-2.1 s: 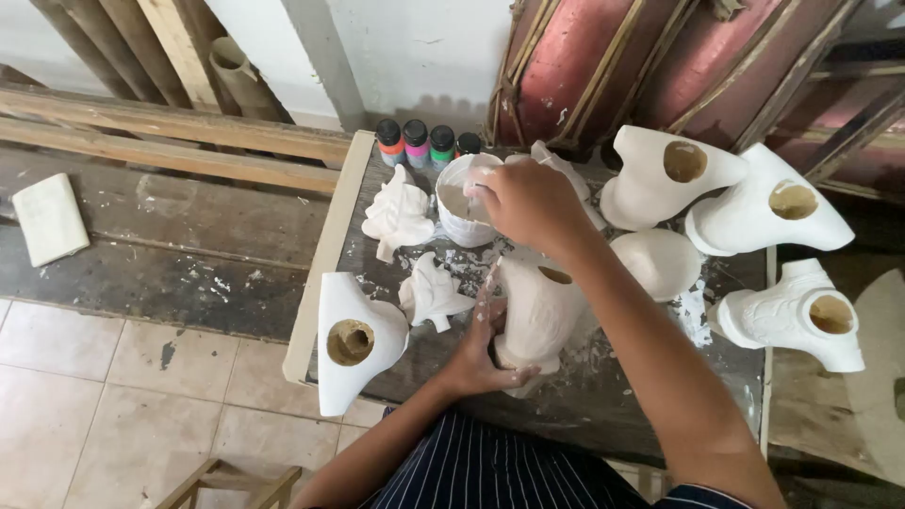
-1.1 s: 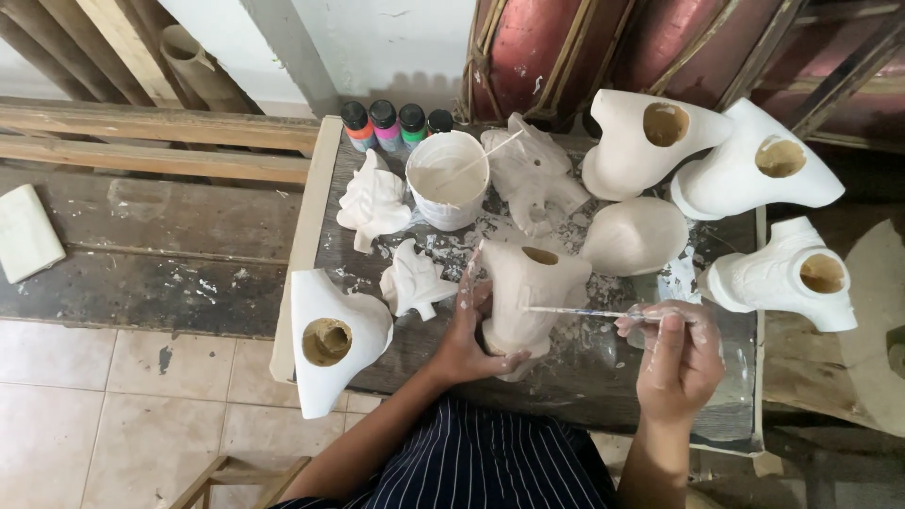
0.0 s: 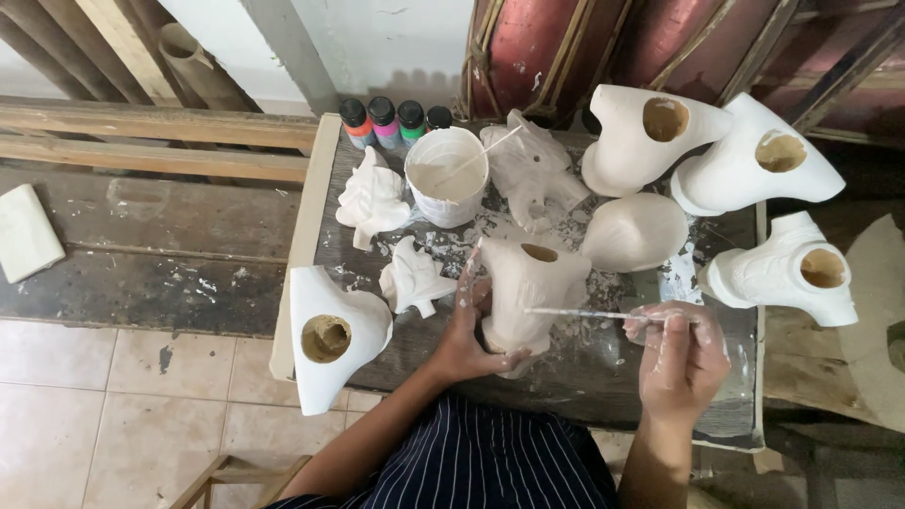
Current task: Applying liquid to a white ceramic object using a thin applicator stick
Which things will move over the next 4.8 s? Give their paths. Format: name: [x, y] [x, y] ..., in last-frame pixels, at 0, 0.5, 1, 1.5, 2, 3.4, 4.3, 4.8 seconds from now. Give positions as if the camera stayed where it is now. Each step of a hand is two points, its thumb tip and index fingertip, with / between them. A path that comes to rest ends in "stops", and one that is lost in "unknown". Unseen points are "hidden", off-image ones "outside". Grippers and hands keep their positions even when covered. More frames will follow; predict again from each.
thin white applicator brush with blue mark: [585, 314] [587, 313] [581, 313] [586, 315] [592, 318] [604, 331] stops
left hand: [529, 352]/[471, 251] [528, 353]/[469, 254] [529, 356]/[468, 252] [527, 355]/[468, 255] [523, 354]/[465, 258] [528, 355]/[470, 260] [515, 358]/[456, 266] [516, 358]/[463, 263]
right hand: [677, 316]/[659, 317] [666, 319]/[652, 311] [663, 317]/[639, 314] [666, 317]/[644, 316] [678, 325]/[661, 321] [691, 341]/[677, 338] [701, 327]/[678, 333] [700, 323]/[673, 330]

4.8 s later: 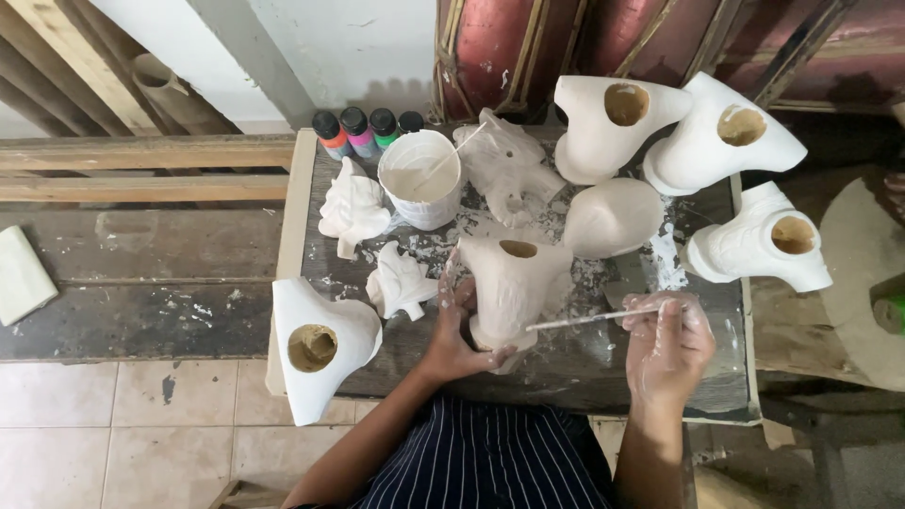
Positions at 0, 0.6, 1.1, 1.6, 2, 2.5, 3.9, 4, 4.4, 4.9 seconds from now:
thin white applicator brush with blue mark: [587, 320] [588, 299] [591, 252] [430, 152] [406, 182] [453, 149] [582, 278] [577, 298] [582, 290] [577, 299]
right hand: [674, 302]/[650, 311] [674, 298]/[647, 304] [690, 259]/[666, 258] [459, 124]/[450, 132] [405, 171]/[412, 173] [488, 129]/[472, 133] [677, 276]/[652, 285] [673, 281]/[652, 289] [673, 281]/[650, 289] [666, 280]/[644, 288]

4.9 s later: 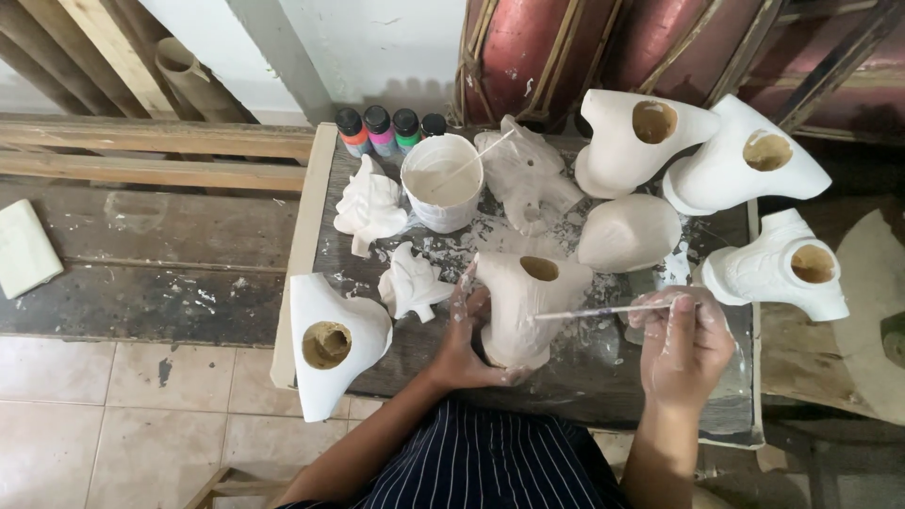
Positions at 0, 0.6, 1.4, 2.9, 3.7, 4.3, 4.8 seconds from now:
thin white applicator brush with blue mark: [595, 311] [591, 291] [597, 330] [589, 344] [595, 337] [589, 322] [594, 313]
left hand: [525, 376]/[467, 263] [526, 379]/[464, 271] [523, 373]/[478, 282] [525, 371]/[467, 268] [526, 372]/[468, 269] [527, 368]/[469, 266] [521, 370]/[459, 278]
right hand: [688, 299]/[665, 305] [678, 301]/[655, 297] [676, 323]/[660, 321] [659, 340]/[641, 337] [672, 353]/[657, 337] [672, 348]/[662, 329] [680, 329]/[664, 325]

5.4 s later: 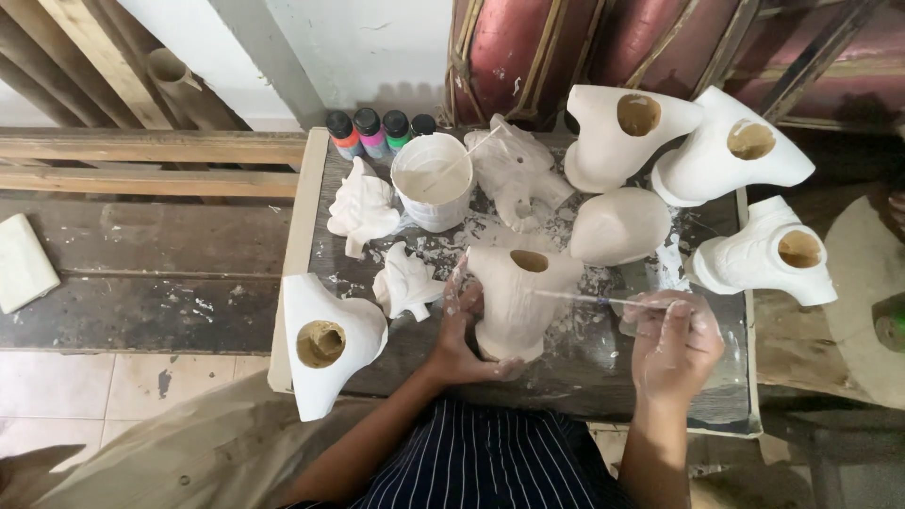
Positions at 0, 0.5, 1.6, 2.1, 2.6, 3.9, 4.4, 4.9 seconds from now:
thin white applicator brush with blue mark: [594, 298] [586, 324] [607, 287] [614, 269] [619, 265] [545, 167] [428, 180] [539, 180]
off-white ceramic torso figure: [519, 301] [518, 301] [519, 300] [533, 271] [541, 262] stops
left hand: [507, 367]/[448, 266] [511, 367]/[453, 267] [514, 365]/[487, 269] [520, 343]/[486, 233] [534, 336]/[499, 212] [541, 333]/[468, 214] [526, 333]/[465, 223] [538, 331]/[469, 211]
right hand: [687, 305]/[657, 308] [677, 313]/[647, 319] [694, 302]/[669, 305] [712, 283]/[683, 283] [709, 278]/[682, 277] [614, 156]/[594, 167] [426, 164]/[442, 170] [616, 162]/[599, 155]

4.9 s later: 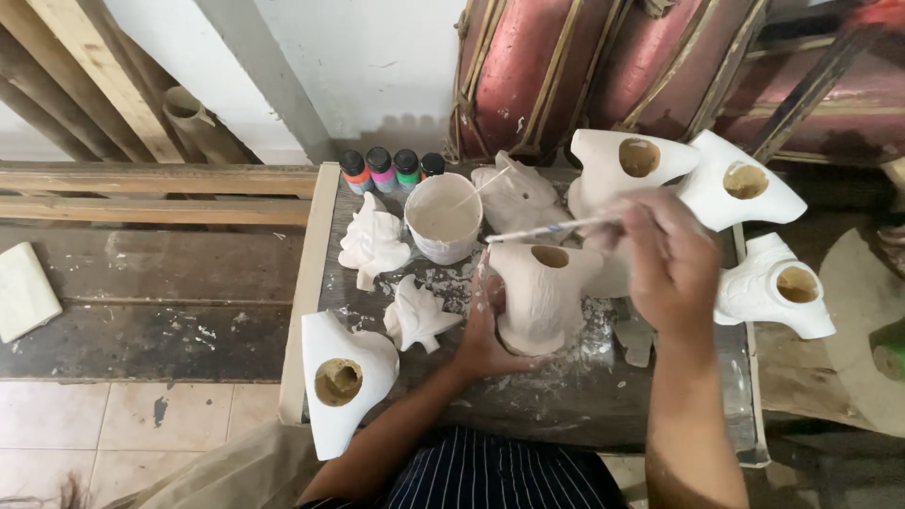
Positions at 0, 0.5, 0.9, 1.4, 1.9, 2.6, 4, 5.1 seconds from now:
thin white applicator brush with blue mark: [549, 229] [592, 290] [579, 327] [581, 330] [588, 287] [598, 293] [579, 308] [585, 308]
right hand: [622, 214]/[604, 207] [675, 304]/[655, 294] [653, 338]/[633, 326] [648, 336]/[623, 323] [668, 306]/[648, 293] [685, 308]/[660, 303] [652, 325]/[625, 310] [659, 321]/[632, 311]

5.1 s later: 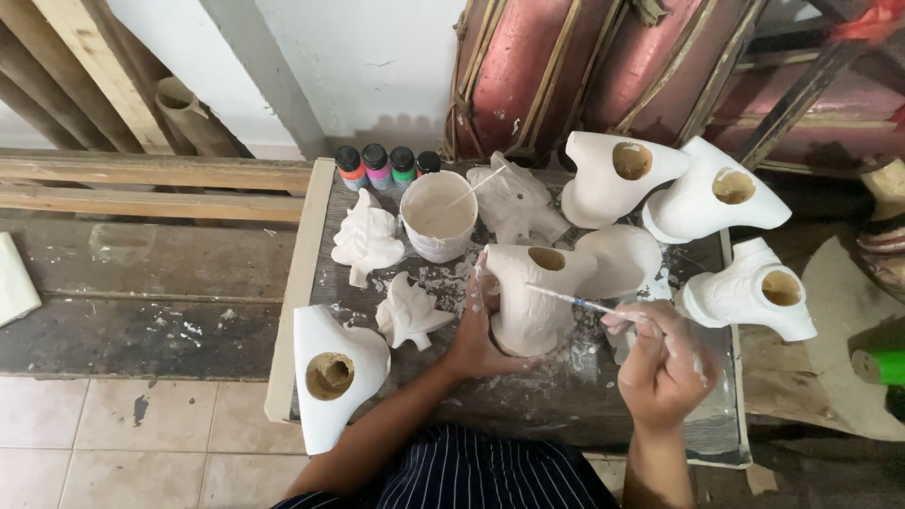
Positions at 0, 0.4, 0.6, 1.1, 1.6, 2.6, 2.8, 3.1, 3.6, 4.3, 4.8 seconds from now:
thin white applicator brush with blue mark: [580, 303] [591, 293] [594, 281] [599, 290] [591, 274] [596, 281] [595, 259] [592, 282] [589, 273] [597, 306] [581, 313]
right hand: [652, 316]/[626, 306] [674, 304]/[644, 304] [680, 296]/[650, 297] [691, 295]/[657, 301] [675, 275]/[644, 284] [685, 263]/[654, 276] [679, 256]/[648, 268] [682, 269]/[651, 282] [675, 275]/[640, 280] [686, 304]/[655, 313] [656, 326]/[638, 318]

